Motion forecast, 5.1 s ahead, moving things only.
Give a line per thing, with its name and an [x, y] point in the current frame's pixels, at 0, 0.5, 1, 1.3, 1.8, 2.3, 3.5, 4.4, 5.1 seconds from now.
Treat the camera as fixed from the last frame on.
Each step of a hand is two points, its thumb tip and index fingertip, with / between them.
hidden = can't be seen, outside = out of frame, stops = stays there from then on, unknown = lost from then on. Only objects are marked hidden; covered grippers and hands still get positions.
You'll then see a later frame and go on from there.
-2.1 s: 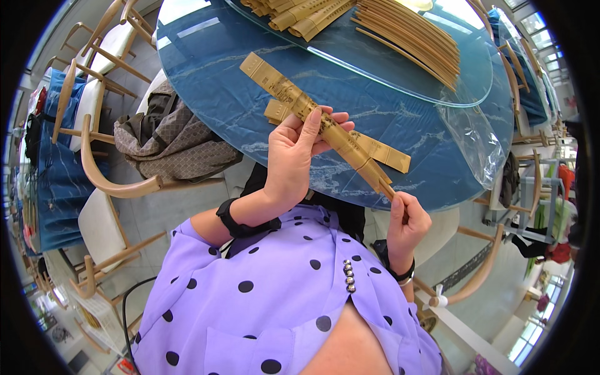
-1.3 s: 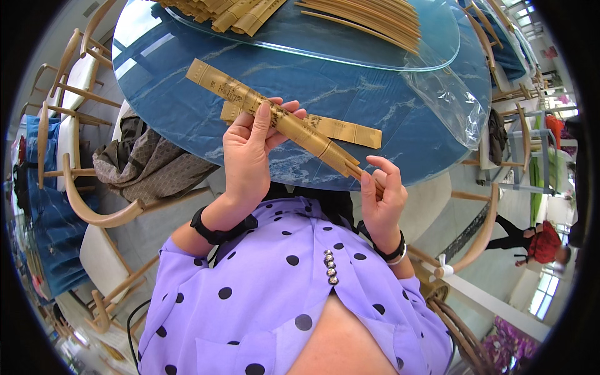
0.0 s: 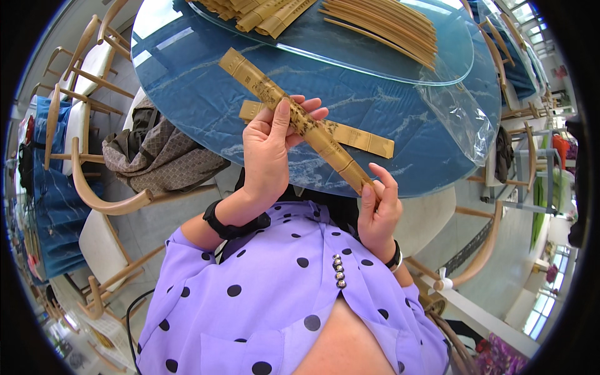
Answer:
gold paper chopstick sleeve: [294, 114] [299, 112] [283, 102] [282, 103] [278, 100] [277, 95] [274, 103] [273, 101] [279, 109]
pair of wooden chopsticks: [371, 188] [372, 190] [347, 184] [345, 183] [344, 183] [347, 187] [329, 186] [322, 188] [313, 193]
left hand: [282, 99]/[304, 101] [290, 97]/[309, 95] [272, 83]/[288, 81] [269, 81]/[287, 76] [266, 83]/[293, 78] [256, 84]/[284, 101] [253, 75]/[286, 80] [251, 72]/[281, 73] [261, 78]/[289, 83]
right hand: [365, 184]/[374, 164] [360, 182]/[370, 162] [340, 198]/[352, 190] [338, 196]/[354, 195] [340, 193]/[349, 198] [344, 196]/[349, 202] [331, 197]/[334, 215] [315, 202]/[322, 195] [316, 202]/[323, 193]

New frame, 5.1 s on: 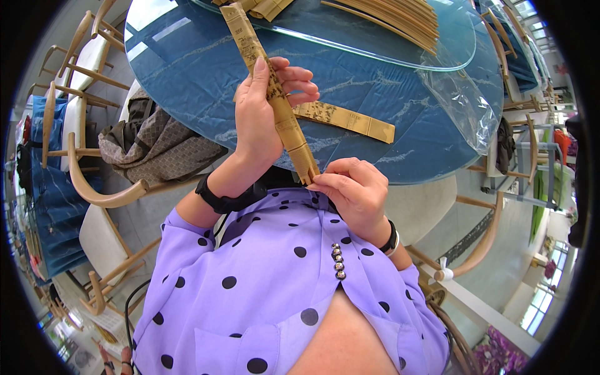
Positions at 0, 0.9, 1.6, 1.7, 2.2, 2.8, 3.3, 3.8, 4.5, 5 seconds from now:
gold paper chopstick sleeve: [275, 91] [283, 100] outside outside outside hidden hidden hidden hidden hidden
left hand: [255, 60]/[285, 65] [272, 69]/[299, 78] outside unknown
right hand: [314, 188]/[321, 179] [314, 189]/[325, 176] [331, 169]/[347, 157] [339, 165]/[354, 155] [384, 148]/[395, 143] [387, 40]/[393, 23] [390, 26]/[395, 26] [392, 11]/[396, 10] [337, 28]/[352, 33] [318, 17]/[336, 24]

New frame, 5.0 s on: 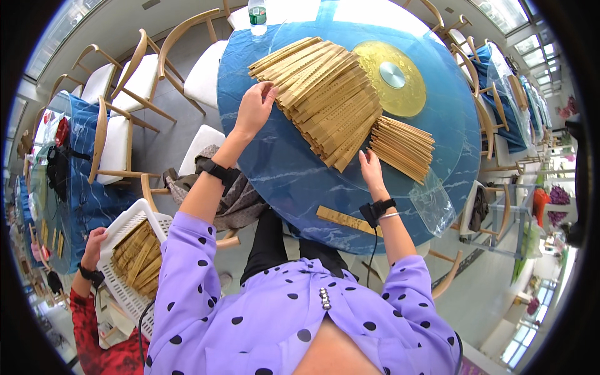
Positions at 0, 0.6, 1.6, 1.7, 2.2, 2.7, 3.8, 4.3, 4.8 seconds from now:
thick bundle of gold-sleeved chopsticks: hidden [329, 113] [327, 109] [327, 110] [331, 114] [335, 120] [376, 117] [288, 151] [184, 234]
left hand: [277, 88]/[272, 85] [292, 54]/[271, 53] [304, 53]/[291, 69] [301, 56]/[289, 72] [300, 67]/[292, 78] [293, 80]/[291, 80] [365, 90]/[368, 99] [270, 146]/[286, 137] [160, 255]/[169, 226]
right hand: [359, 151]/[368, 150] [354, 132]/[350, 140] [355, 117]/[351, 123] [355, 114]/[350, 121] [359, 121]/[358, 123] [369, 133]/[370, 134] [413, 123]/[398, 118] [309, 126]/[292, 124] [188, 201]/[190, 203]

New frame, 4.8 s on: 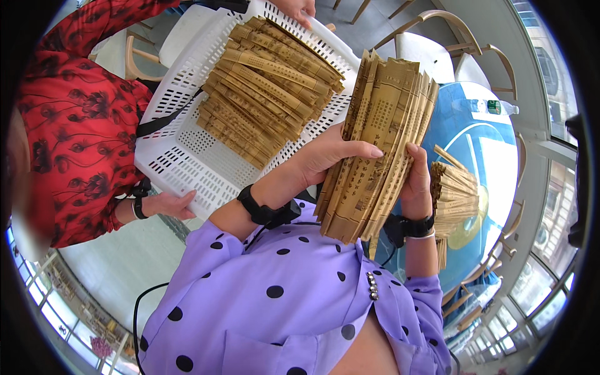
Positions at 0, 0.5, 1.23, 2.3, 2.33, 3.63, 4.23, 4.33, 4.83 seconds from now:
thick bundle of gold-sleeved chopsticks: [377, 148] [253, 128] [231, 135] hidden hidden hidden hidden hidden hidden
bundle of gold-sleeved chopsticks: hidden hidden hidden [442, 181] [442, 181] [455, 166] [314, 119] [256, 127] [209, 155]
left hand: [379, 152]/[386, 134] [242, 142]/[246, 127] [217, 155]/[217, 158] [461, 166]/[437, 156] [461, 166]/[437, 156] [473, 149]/[463, 160] [289, 79]/[313, 75] [215, 108]/[247, 93] [184, 151]/[198, 145]
right hand: [409, 144]/[387, 130] [250, 112]/[249, 111] [221, 161]/[231, 136] [452, 202]/[439, 210] [452, 201]/[441, 209] [457, 167]/[465, 169] [324, 140]/[330, 75] [261, 149]/[259, 89] [205, 159]/[204, 141]

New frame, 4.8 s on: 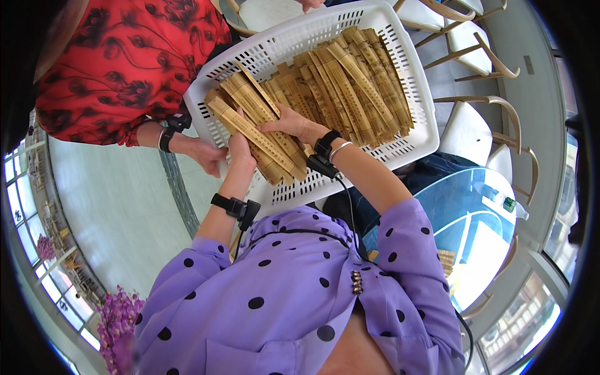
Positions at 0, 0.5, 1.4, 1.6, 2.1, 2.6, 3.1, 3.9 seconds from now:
bundle of gold-sleeved chopsticks: [428, 261] [428, 261] [428, 261] [423, 262] [423, 269] [434, 260] [454, 264] [451, 250]
left hand: [237, 109]/[249, 111] [233, 121]/[242, 125] [450, 246]/[450, 234] [438, 257]/[432, 238] [438, 268]/[427, 249] [449, 260]/[439, 257] [467, 260]/[456, 261] [465, 237]/[456, 244]
right hand: [258, 128]/[259, 110] [256, 135]/[281, 106] [415, 299]/[412, 299] [409, 291]/[404, 292] [428, 272]/[415, 286] [443, 263]/[431, 267] [460, 266]/[457, 268] [454, 246]/[463, 262]

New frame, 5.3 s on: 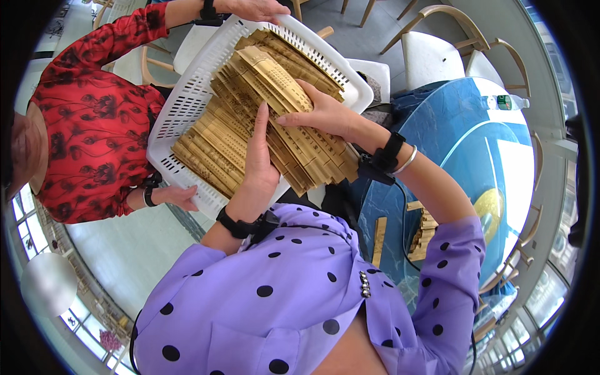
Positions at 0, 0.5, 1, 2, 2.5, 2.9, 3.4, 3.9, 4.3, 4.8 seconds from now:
bundle of gold-sleeved chopsticks: [286, 120] [235, 134] [250, 126] hidden hidden hidden hidden hidden hidden hidden
bundle of gold-sleeved chopsticks: [424, 232] [424, 232] [424, 232] [432, 220] [441, 222] [447, 219] [415, 125] [249, 118] [264, 111] [256, 119]
left hand: [264, 106]/[280, 105] [226, 129]/[231, 135] [258, 137]/[235, 126] [450, 197]/[451, 189] [463, 225]/[447, 219] [470, 224]/[455, 216] [426, 104]/[416, 103] [217, 103]/[238, 106] [246, 112]/[250, 119] [248, 126]/[227, 119]
right hand: [282, 122]/[289, 88] [233, 136]/[248, 105] [293, 134]/[305, 107] [436, 246]/[427, 246] [457, 230]/[443, 223] [464, 227]/[455, 216] [436, 118]/[415, 107] [227, 100]/[238, 107] [239, 109]/[258, 94] [243, 104]/[263, 91]

